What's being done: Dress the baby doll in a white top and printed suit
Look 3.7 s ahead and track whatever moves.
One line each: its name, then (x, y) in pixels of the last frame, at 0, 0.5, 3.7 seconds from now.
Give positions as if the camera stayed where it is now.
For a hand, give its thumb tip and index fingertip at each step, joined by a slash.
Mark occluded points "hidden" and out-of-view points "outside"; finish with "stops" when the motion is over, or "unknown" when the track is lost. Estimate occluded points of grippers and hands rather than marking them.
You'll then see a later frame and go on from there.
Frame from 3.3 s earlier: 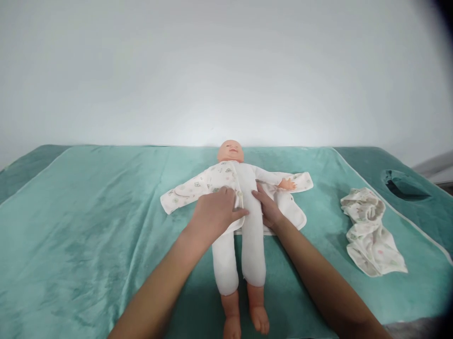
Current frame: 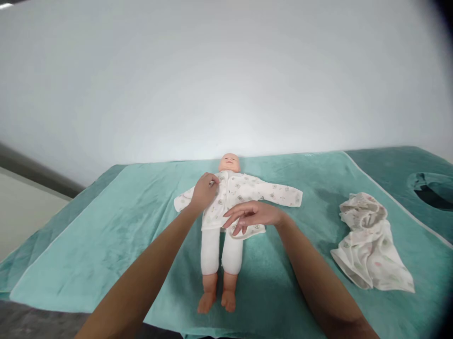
white printed baby top: (231, 193) (226, 206) (226, 206)
left hand: (216, 184)/(220, 183) (206, 208)/(209, 207) (192, 214)/(195, 204)
right hand: (242, 228)/(224, 220) (253, 193)/(252, 196) (229, 219)/(215, 201)

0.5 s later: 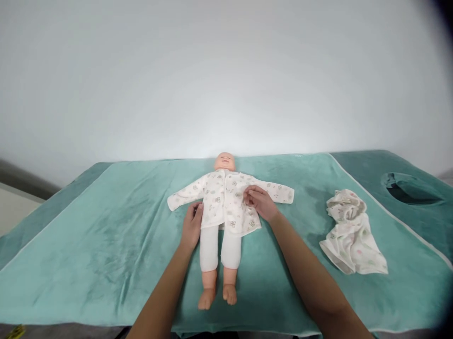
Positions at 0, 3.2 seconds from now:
left hand: (202, 205)/(204, 205) (188, 211)/(191, 201)
right hand: (249, 190)/(247, 193) (230, 212)/(216, 196)

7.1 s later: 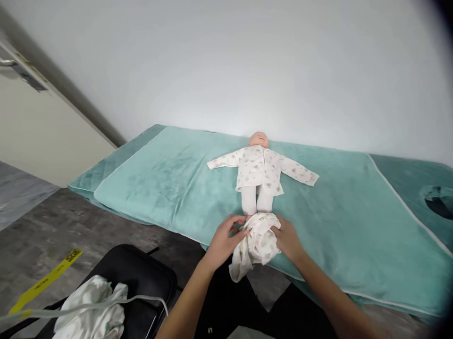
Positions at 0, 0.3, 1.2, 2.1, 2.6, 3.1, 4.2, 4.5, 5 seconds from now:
printed baby pants: (258, 241) (264, 243) (261, 216) (264, 218) (260, 213) (259, 202) (257, 202) (258, 206) (252, 209)
left hand: (249, 233)/(249, 222) (263, 232)/(261, 225) (264, 190)/(267, 188) (272, 195)/(270, 193) (268, 197)/(268, 195) (255, 172)/(260, 176) (250, 185)/(254, 176) (253, 192)/(258, 183) (248, 185)/(252, 183)

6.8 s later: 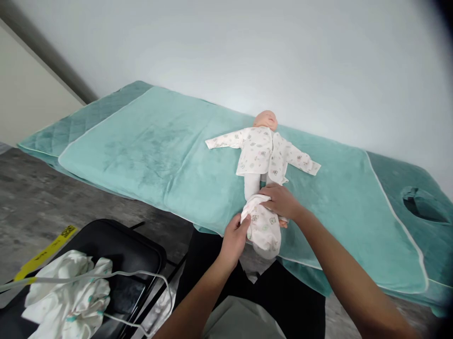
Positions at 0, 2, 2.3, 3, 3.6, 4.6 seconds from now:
white printed baby top: (263, 153) (236, 146) stops
printed baby pants: (262, 226) (255, 202) (255, 202) (255, 204) (255, 205) (256, 198)
right hand: (260, 201)/(259, 201) (287, 166)/(293, 162) (289, 168)/(288, 162) (288, 182)/(285, 182) (288, 180)/(287, 182) (279, 170)/(282, 172)

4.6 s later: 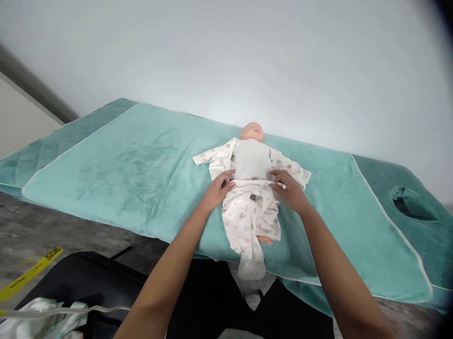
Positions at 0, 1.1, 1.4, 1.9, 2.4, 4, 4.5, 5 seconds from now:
baby doll: (252, 173) (252, 173) (252, 173) (251, 171) (250, 162) (251, 161) (254, 159) (255, 161)
printed baby pants: (250, 214) (253, 211) (252, 211) (245, 204) (247, 204) (248, 203) stops
left hand: (234, 183)/(229, 186) (235, 183)/(229, 186) (238, 181)/(234, 184) (236, 153)/(232, 156) (243, 160)/(239, 157) (234, 168)/(235, 164) (236, 164)/(231, 161) (234, 162)/(231, 159)
right hand: (270, 184)/(274, 185) (271, 173)/(272, 173) (269, 173)/(269, 174) (269, 166)/(269, 170) (266, 160)/(267, 161) (269, 164)/(269, 171) (271, 165)/(277, 168) (269, 160)/(274, 162)

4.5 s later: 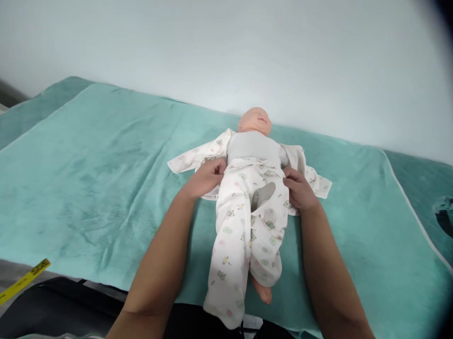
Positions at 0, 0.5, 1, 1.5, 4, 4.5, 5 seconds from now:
printed baby pants: (248, 224) (249, 228) (241, 220) (241, 212) (241, 210) (241, 207) (245, 215)
left hand: (228, 178)/(220, 175) (225, 176)/(220, 172) (229, 159)/(231, 158) (223, 148)/(225, 151) unknown
right hand: (278, 179)/(286, 182) (276, 173)/(283, 173) (277, 170)/(276, 169) (269, 150)/(274, 156) (282, 186)/(278, 183) (283, 185)/(279, 182) (277, 179)/(273, 174)

